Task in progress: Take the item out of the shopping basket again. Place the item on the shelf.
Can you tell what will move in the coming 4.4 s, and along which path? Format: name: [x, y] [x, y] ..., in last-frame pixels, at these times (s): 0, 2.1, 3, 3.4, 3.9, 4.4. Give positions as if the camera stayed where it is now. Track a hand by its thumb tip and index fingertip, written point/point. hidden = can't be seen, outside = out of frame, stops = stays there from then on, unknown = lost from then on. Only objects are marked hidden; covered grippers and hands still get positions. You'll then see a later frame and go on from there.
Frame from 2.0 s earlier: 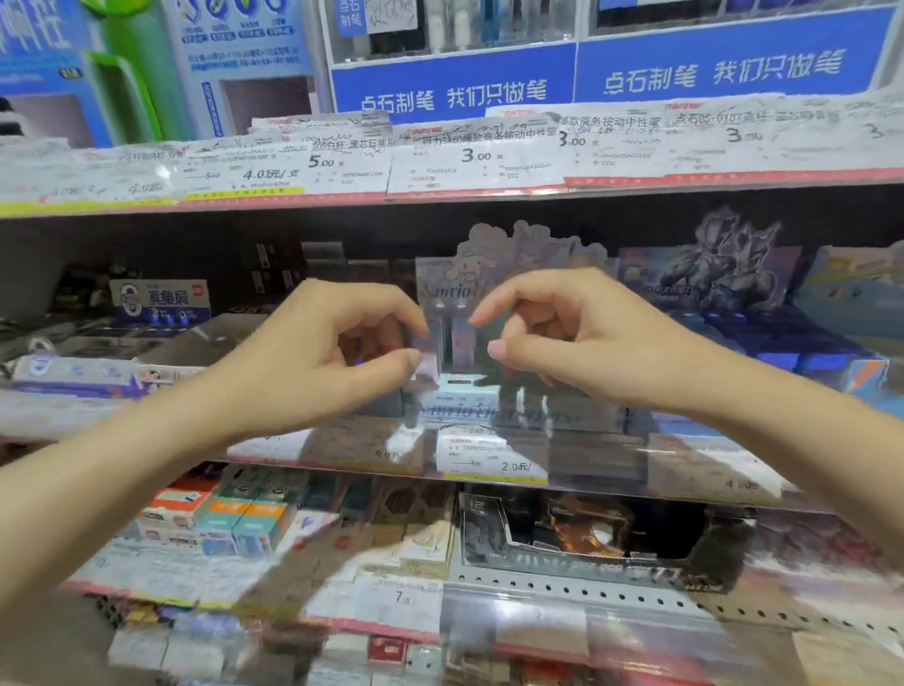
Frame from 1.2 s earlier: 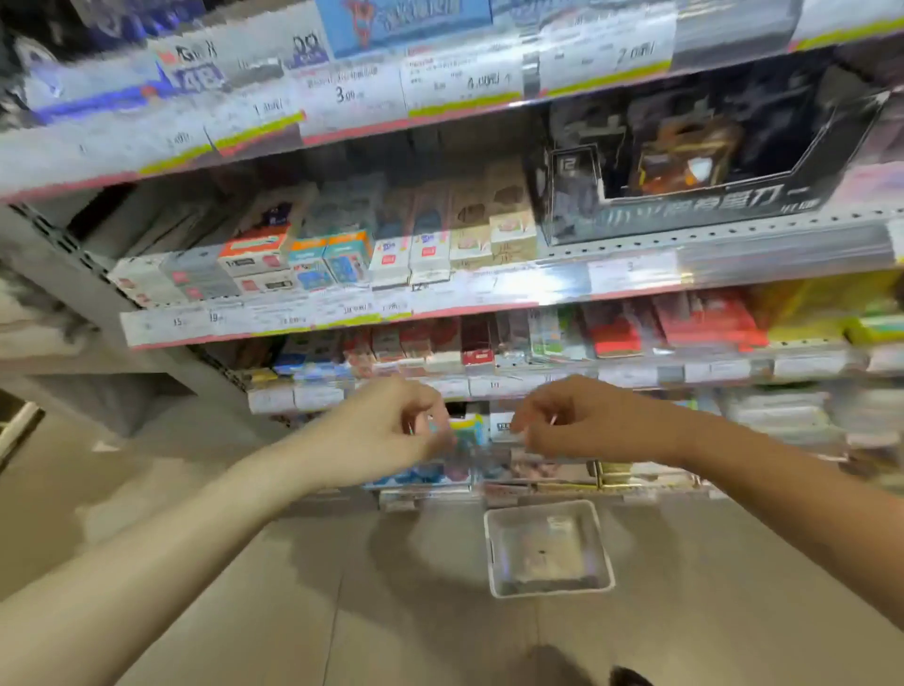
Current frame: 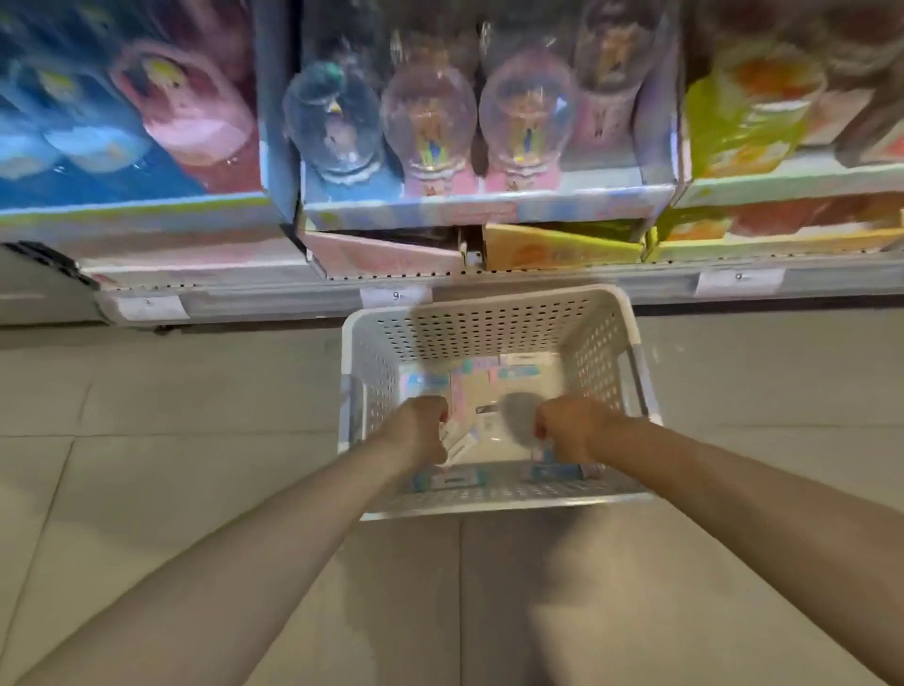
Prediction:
pink lead refill case with purple cap: hidden hidden [536, 410] [507, 365] hidden hidden
blue lead refill case with pink cap: hidden hidden [563, 459] [569, 427] hidden hidden
pink lead refill case with purple cap: hidden hidden [482, 418] [460, 340] hidden hidden
purple lead refill case with teal cap: hidden hidden [466, 425] [444, 352] hidden hidden
left hand: [442, 453]/[443, 428] [472, 446]/[482, 429] [466, 431]/[461, 434] [464, 361]/[464, 369] unknown
right hand: [557, 442]/[540, 434] [531, 452]/[535, 447] [541, 429]/[545, 418] [496, 368]/[511, 385] unknown

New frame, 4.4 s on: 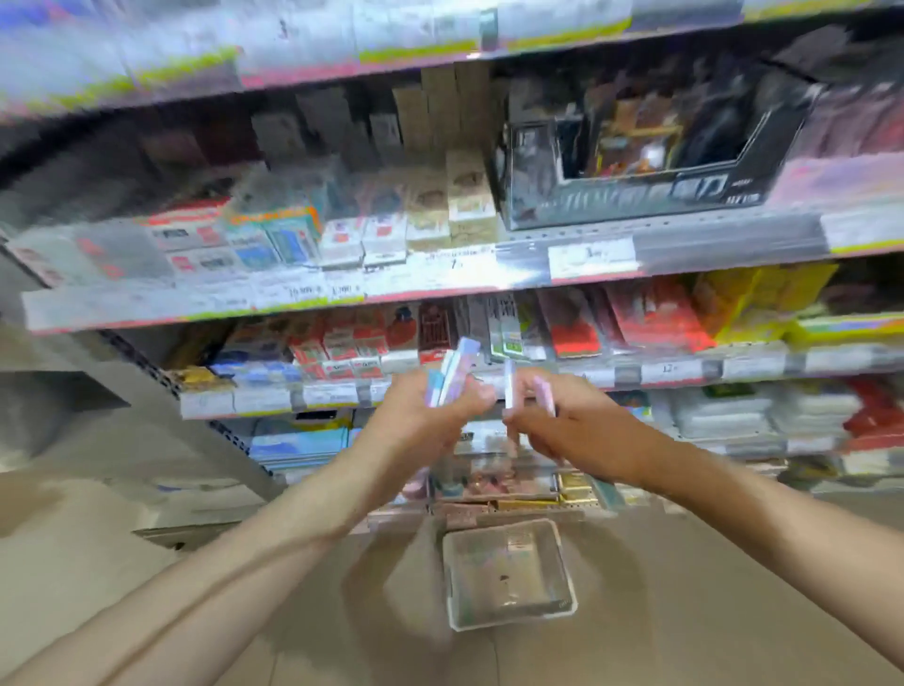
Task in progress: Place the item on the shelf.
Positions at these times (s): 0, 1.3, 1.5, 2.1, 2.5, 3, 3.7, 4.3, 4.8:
pink lead refill case with purple cap: [510, 403] outside outside outside outside outside outside outside outside
blue lead refill case with pink cap: [605, 492] outside outside outside outside outside outside outside outside
blue lead refill case with pink cap: [544, 396] outside outside outside outside outside outside outside outside
pink lead refill case with purple cap: [459, 368] outside outside outside outside outside outside outside outside
blue lead refill case with pink cap: [446, 371] outside outside outside outside outside outside outside outside
purple lead refill case with teal cap: [434, 386] outside outside outside outside outside outside outside outside
left hand: [494, 390]/[464, 407] outside outside outside outside outside outside outside outside
right hand: [500, 410]/[518, 428] outside outside outside outside outside outside outside outside

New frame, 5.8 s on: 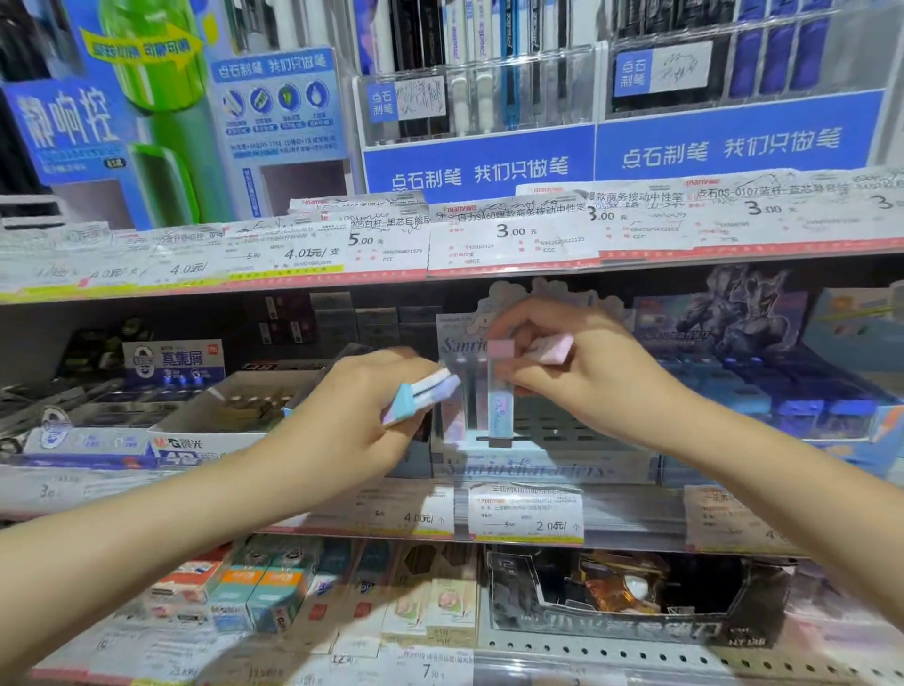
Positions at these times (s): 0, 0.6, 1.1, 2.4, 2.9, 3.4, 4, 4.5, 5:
blue lead refill case with pink cap: [500, 389] [482, 399] [481, 403] hidden hidden [487, 404] stops
blue lead refill case with pink cap: [548, 351] [526, 367] [526, 375] [550, 356] [529, 371] [569, 357] [519, 369] [517, 380] [517, 378]
pink lead refill case with purple cap: [436, 392] [432, 430] [428, 426] [460, 368] [457, 367] [450, 391] [460, 422] stops
blue lead refill case with pink cap: [428, 382] [429, 416] [427, 413] [445, 367] hidden hidden [458, 408] stops
purple lead refill case with teal cap: [400, 405] [399, 430] [397, 426] [428, 381] [432, 382] [423, 406] [432, 423] stops
left hand: [430, 405]/[435, 412] [394, 428]/[466, 371] [387, 430]/[464, 380] [492, 383]/[489, 417] [507, 403]/[497, 430] [471, 404]/[474, 421] [446, 418]/[503, 355] [436, 413]/[505, 360] [432, 411]/[507, 370]
right hand: [500, 367]/[486, 346] [482, 378]/[468, 363] [476, 384]/[468, 376] [516, 371]/[537, 384] [529, 403]/[500, 339] [543, 333]/[542, 308] [520, 346]/[500, 337] [518, 353]/[507, 355] [557, 340]/[522, 354]

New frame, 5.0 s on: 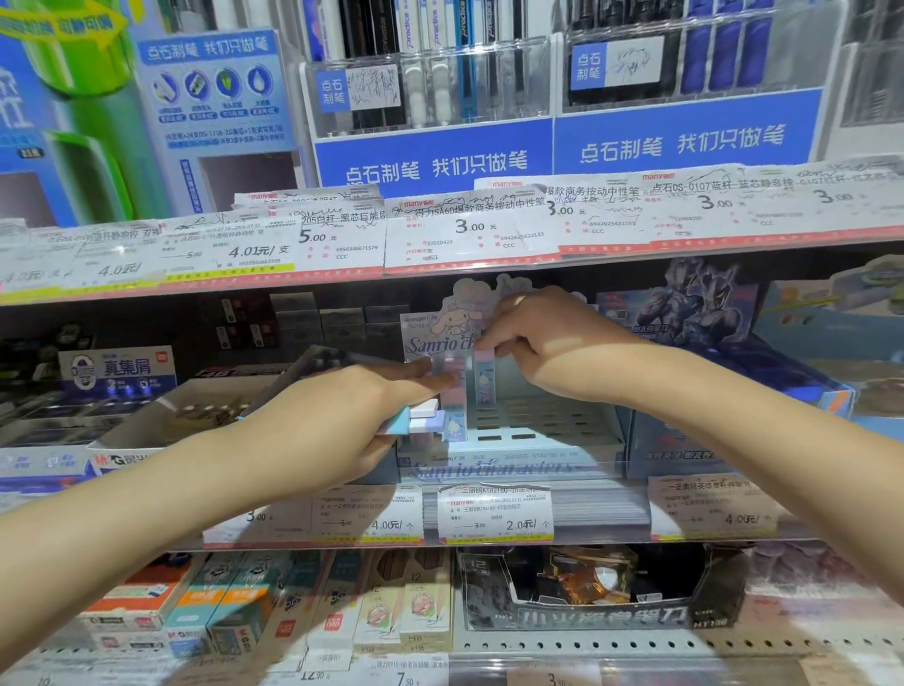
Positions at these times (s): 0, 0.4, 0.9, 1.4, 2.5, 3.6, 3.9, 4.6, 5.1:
pink lead refill case with purple cap: [427, 421] [428, 417] [397, 374] [424, 413] [488, 366] [486, 387] [486, 393] hidden hidden
blue lead refill case with pink cap: [424, 407] [424, 404] [399, 437] [355, 494] [406, 370] [401, 399] [397, 340] [469, 394] [498, 373]
purple lead refill case with teal cap: [395, 421] [395, 416] [366, 381] [392, 390] [386, 388] [381, 406] [373, 338] [376, 353] [394, 399]
left hand: [398, 414]/[473, 368] [393, 414]/[439, 412] [424, 390]/[368, 421] [468, 393]/[467, 438] [384, 391]/[435, 361] [383, 400]/[463, 361] [419, 357]/[399, 365] [442, 389]/[427, 397] [372, 397]/[450, 417]
right hand: [523, 337]/[488, 352] [513, 354]/[483, 384] [512, 334]/[466, 340] [440, 377]/[439, 364] [482, 353]/[474, 331] [507, 351]/[465, 362] [492, 335]/[450, 326] [474, 424]/[462, 391] [483, 365]/[476, 338]

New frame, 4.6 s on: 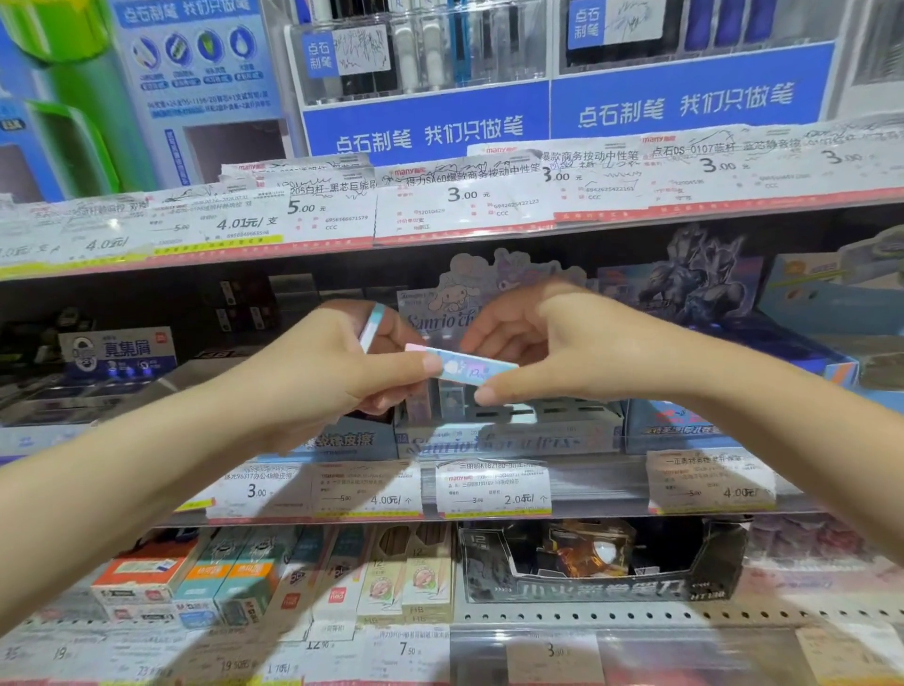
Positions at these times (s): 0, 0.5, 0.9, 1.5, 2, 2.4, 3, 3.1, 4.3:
blue lead refill case with pink cap: [462, 366] [493, 346] [479, 365] [483, 375] [483, 375] [483, 375] hidden hidden hidden
purple lead refill case with teal cap: [370, 328] [389, 374] [392, 388] [391, 344] [430, 359] [437, 379] [490, 343] [488, 352] [492, 391]
left hand: [438, 365]/[423, 373] [368, 373]/[446, 392] [384, 381]/[397, 367] [394, 345]/[418, 356] [465, 415]/[437, 418] [448, 370]/[453, 392] [424, 471]/[451, 374] [421, 493]/[455, 370] [435, 519]/[430, 463]
right hand: [470, 399]/[458, 366] [480, 341]/[473, 314] [470, 359]/[460, 344] [513, 308]/[463, 294] [437, 362]/[422, 347] [467, 345]/[458, 330] [491, 335]/[491, 300] [488, 341]/[485, 310] [527, 456]/[499, 427]

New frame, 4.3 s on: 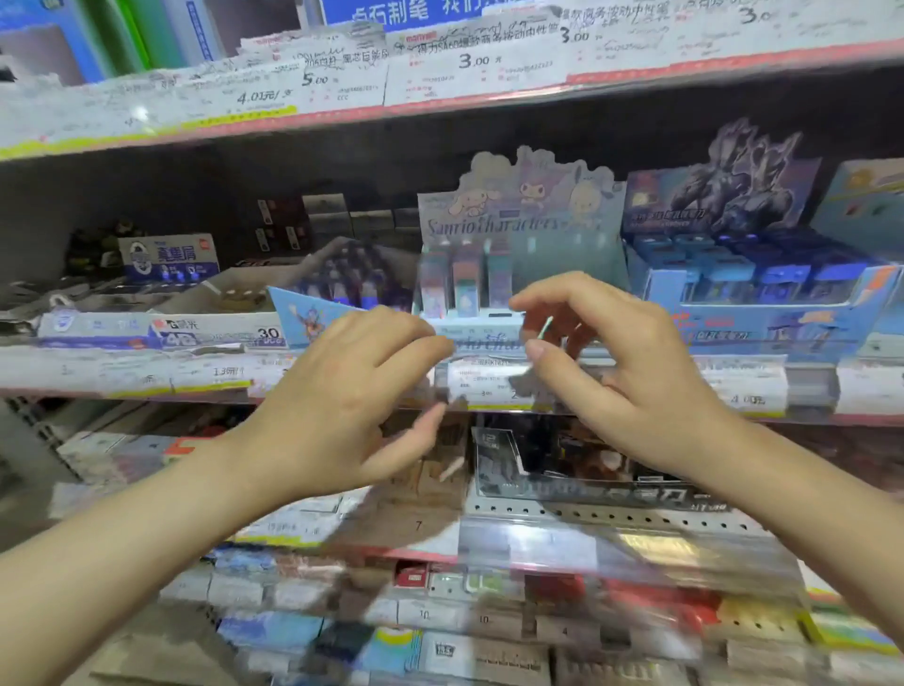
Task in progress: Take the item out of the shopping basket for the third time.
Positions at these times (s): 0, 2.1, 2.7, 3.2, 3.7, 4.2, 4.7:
left hand: [440, 396]/[439, 348] outside outside outside outside outside outside
right hand: [528, 340]/[504, 311] outside outside outside outside outside outside

